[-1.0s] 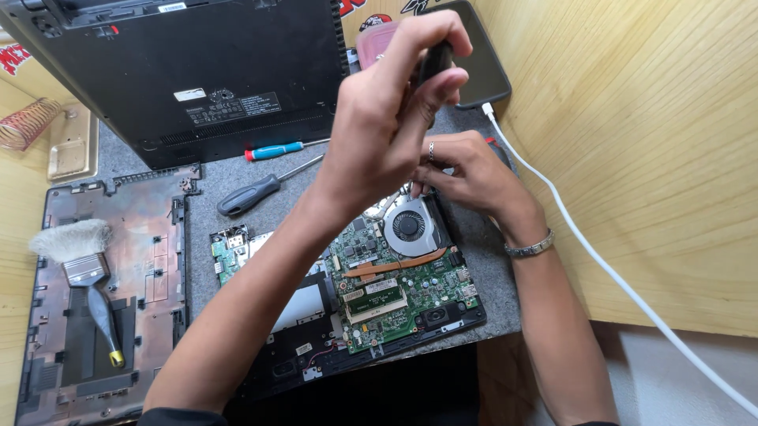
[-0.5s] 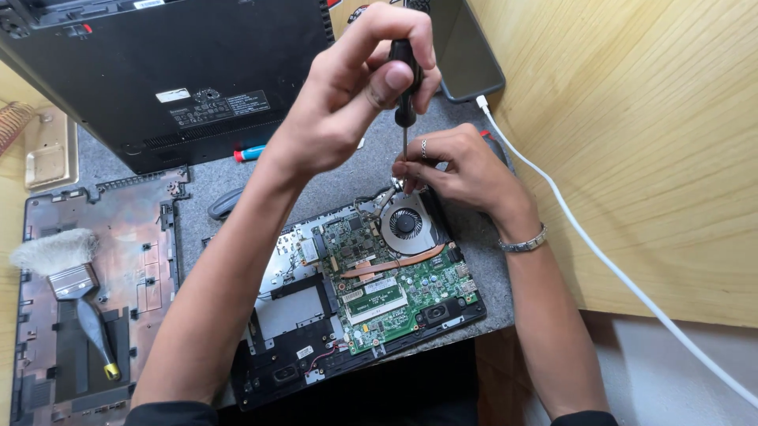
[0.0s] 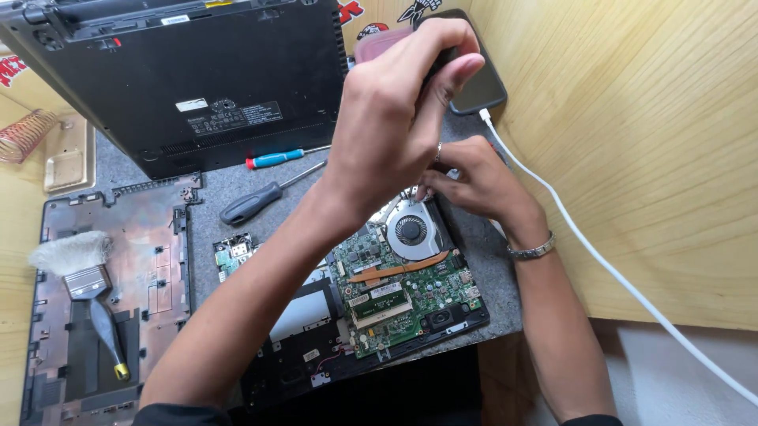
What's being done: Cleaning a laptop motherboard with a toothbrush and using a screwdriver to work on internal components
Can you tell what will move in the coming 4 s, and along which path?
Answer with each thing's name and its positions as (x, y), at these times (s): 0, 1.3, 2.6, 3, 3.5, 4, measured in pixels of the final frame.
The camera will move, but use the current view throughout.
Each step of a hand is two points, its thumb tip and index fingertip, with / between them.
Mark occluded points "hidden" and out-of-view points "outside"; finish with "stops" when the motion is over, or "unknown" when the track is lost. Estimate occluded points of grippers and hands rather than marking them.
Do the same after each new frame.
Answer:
black-handled long screwdriver: (442, 69) (422, 106) (393, 114) (315, 352) (228, 389) (345, 159)
left hand: (472, 59)/(467, 61) (450, 49)/(461, 45) (430, 60)/(397, 100) (317, 389)/(316, 341) (225, 415)/(208, 388) (352, 155)/(316, 115)
right hand: (418, 178)/(420, 187) (410, 171)/(407, 171) (398, 183)/(402, 181) (348, 293)/(347, 267) (365, 215)/(364, 207) (400, 180)/(387, 167)

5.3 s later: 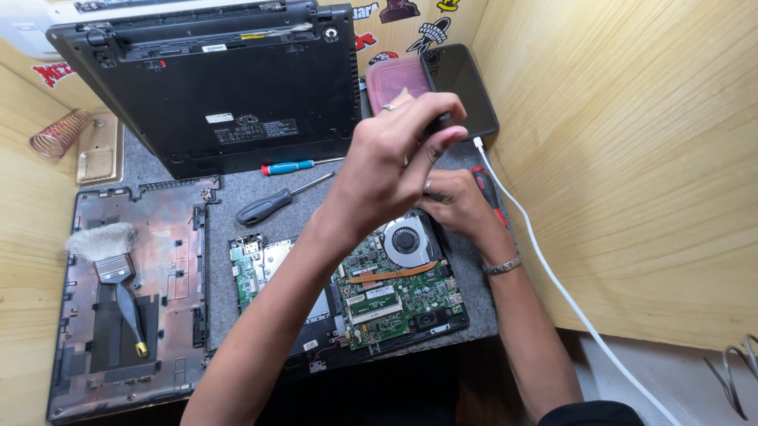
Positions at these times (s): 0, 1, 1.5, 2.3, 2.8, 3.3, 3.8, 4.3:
black-handled long screwdriver: (435, 133) (414, 142) (434, 139) (445, 154) (425, 150) (419, 148) (423, 148) (428, 148)
left hand: (458, 131)/(457, 120) (429, 105)/(439, 107) (479, 143)/(475, 113) (485, 109)/(506, 134) (429, 125)/(459, 95) (379, 71)/(421, 60) (432, 78)/(433, 132) (461, 88)/(430, 108)
right hand: (409, 195)/(421, 200) (401, 200)/(412, 200) (406, 195)/(411, 199) (404, 192)/(411, 197) (405, 188)/(410, 194) (400, 189)/(404, 190) (399, 189)/(420, 198) (407, 189)/(422, 191)

